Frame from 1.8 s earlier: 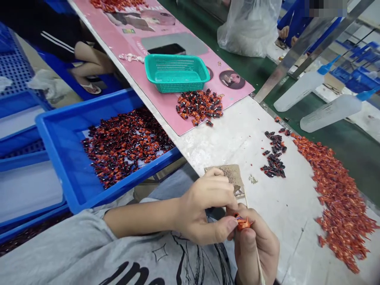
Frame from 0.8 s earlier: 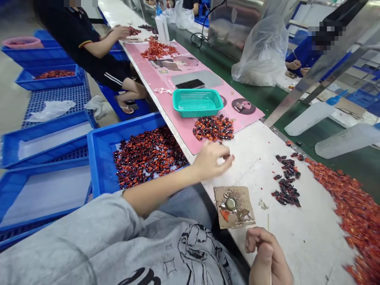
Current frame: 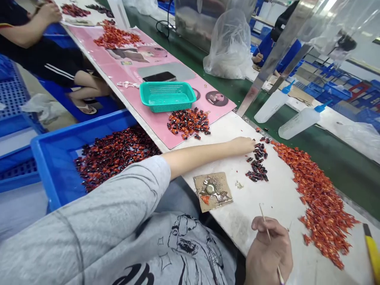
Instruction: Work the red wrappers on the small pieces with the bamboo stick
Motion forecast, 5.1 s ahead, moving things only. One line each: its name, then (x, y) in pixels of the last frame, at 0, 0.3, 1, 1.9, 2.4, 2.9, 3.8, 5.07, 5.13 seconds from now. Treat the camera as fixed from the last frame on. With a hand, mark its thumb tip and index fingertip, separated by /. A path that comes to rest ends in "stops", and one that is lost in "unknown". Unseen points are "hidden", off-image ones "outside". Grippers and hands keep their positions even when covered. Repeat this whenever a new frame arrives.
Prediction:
bamboo stick with purple end: (271, 241) (261, 235) (239, 197) (230, 196) (240, 194) (233, 197) (237, 204) (256, 212) (270, 216)
small dark piece: hidden hidden (202, 172) (190, 173) (197, 181) (200, 185) (203, 193) (206, 194) (206, 193)
left hand: (248, 148)/(248, 151) (244, 143)/(246, 148) (206, 175)/(208, 169) (195, 175)/(195, 173) (201, 180)/(201, 178) (202, 184)/(203, 180) (206, 190)/(208, 187) (209, 192)/(212, 191) (208, 190)/(210, 190)
right hand: (283, 236)/(264, 226) (255, 210)/(249, 210) (225, 186)/(219, 190) (216, 184)/(211, 193) (229, 185)/(222, 188) (220, 187)/(211, 190) (223, 195)/(215, 195) (246, 201)/(234, 195) (268, 204)/(256, 193)

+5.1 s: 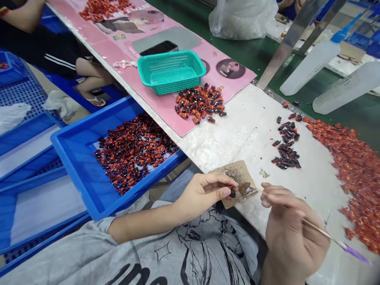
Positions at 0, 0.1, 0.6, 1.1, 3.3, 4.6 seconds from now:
bamboo stick with purple end: (315, 227) (339, 234) (361, 167) (345, 131) (294, 262) hidden
small dark piece: (232, 192) (232, 191) (224, 206) (240, 191) (243, 225) (245, 250)
small red wrapper: hidden hidden hidden hidden (249, 228) (255, 251)
left hand: (237, 191)/(238, 188) (235, 190)/(235, 187) (226, 201)/(224, 201) (244, 186)/(240, 183) (251, 225)/(247, 220) (257, 264)/(217, 256)
right hand: (295, 208)/(275, 199) (333, 216)/(309, 197) (336, 154)/(342, 158) (314, 133)/(321, 131) (254, 242)/(261, 215) unknown

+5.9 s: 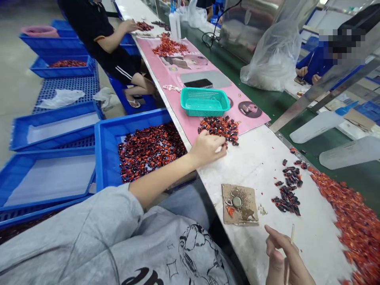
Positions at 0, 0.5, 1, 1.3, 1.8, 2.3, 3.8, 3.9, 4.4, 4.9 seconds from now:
bamboo stick with purple end: (289, 260) outside outside (281, 278) (266, 224) (275, 227) (283, 248) (283, 248) (284, 252) (344, 254)
small dark piece: hidden hidden hidden (265, 175) (230, 190) (228, 200) (236, 222) (236, 223) (235, 226) (236, 216)
left hand: (224, 149)/(221, 152) (255, 157)/(252, 155) (279, 182)/(276, 188) (268, 179)/(270, 177) (235, 195)/(237, 186) (232, 201)/(229, 194) (240, 224)/(240, 211) (241, 225)/(239, 213) (241, 228)/(240, 217) (241, 220)/(236, 208)

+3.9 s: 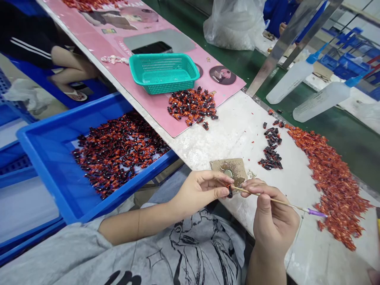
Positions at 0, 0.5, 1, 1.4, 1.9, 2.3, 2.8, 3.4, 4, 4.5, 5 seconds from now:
bamboo stick with purple end: (278, 201) (279, 204) (322, 186) (307, 145) (295, 213) (272, 205) (284, 236) (266, 236) (263, 244) (262, 254) (262, 251)
small dark piece: (230, 192) (230, 195) (229, 187) (229, 187) (256, 198) (238, 194) (244, 210) (238, 207) (234, 218) (236, 237) (234, 230)
small red wrapper: hidden hidden hidden hidden (266, 193) (248, 187) (260, 205) (242, 207) (239, 220) (241, 239) (239, 232)
left hand: (235, 194)/(232, 182) (236, 196)/(233, 185) (234, 188)/(228, 179) (232, 184)/(228, 179) (262, 196)/(255, 192) (247, 195)/(242, 186) (250, 211)/(248, 203) (243, 212)/(247, 195) (244, 226)/(236, 216) (246, 244)/(241, 241) (239, 240)/(231, 230)
right hand: (259, 191)/(249, 191) (261, 193)/(250, 195) (319, 168)/(306, 174) (296, 135)/(298, 135) (267, 198)/(273, 204) (252, 190)/(257, 183) (253, 212)/(265, 207) (232, 213)/(243, 205) (236, 219)/(235, 210) (241, 228)/(237, 223) (232, 234)/(241, 217)

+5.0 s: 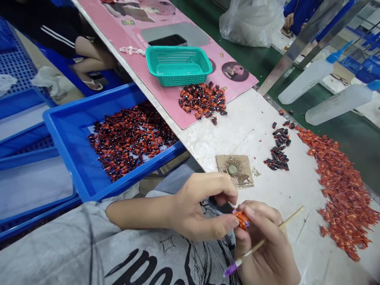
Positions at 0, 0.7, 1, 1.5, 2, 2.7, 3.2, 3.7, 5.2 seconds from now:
bamboo stick with purple end: (264, 240) (250, 216) (273, 217) (303, 226) (303, 233) (265, 179) (262, 179) (275, 191) (277, 199)
small dark piece: (237, 218) (241, 232) (224, 138) hidden hidden hidden hidden hidden hidden
small red wrapper: (242, 220) (247, 236) (229, 138) hidden hidden hidden hidden hidden hidden
small dark piece: hidden hidden hidden hidden hidden (220, 157) (221, 163) (230, 174) (233, 186)
left hand: (243, 227)/(235, 217) (248, 252)/(225, 235) (229, 140)/(224, 144) (272, 135)/(272, 134) (270, 133)/(273, 139) (224, 160)/(225, 153) (225, 164)/(225, 158) (235, 175)/(234, 168) (237, 188)/(236, 178)
right hand: (235, 223)/(246, 206) (248, 252)/(228, 231) (261, 203)/(256, 181) (298, 211)/(291, 201) (304, 219)/(293, 200) (247, 166)/(240, 169) (243, 167)/(236, 173) (261, 179)/(249, 180) (262, 186)/(249, 186)

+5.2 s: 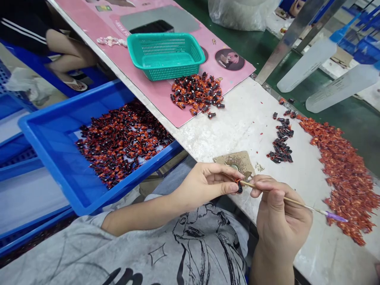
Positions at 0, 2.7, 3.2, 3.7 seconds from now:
bamboo stick with purple end: (291, 200) (309, 223) (271, 207) (278, 229)
small dark piece: (239, 188) (271, 187) (241, 186) (241, 194)
small red wrapper: hidden (279, 189) (247, 189) (248, 198)
left hand: (243, 190)/(242, 178) (311, 205)/(277, 182) (258, 191)/(242, 186) (255, 199)/(245, 189)
right hand: (272, 186)/(257, 187) (268, 195)/(281, 185) (234, 191)/(237, 186) (238, 194)/(245, 199)

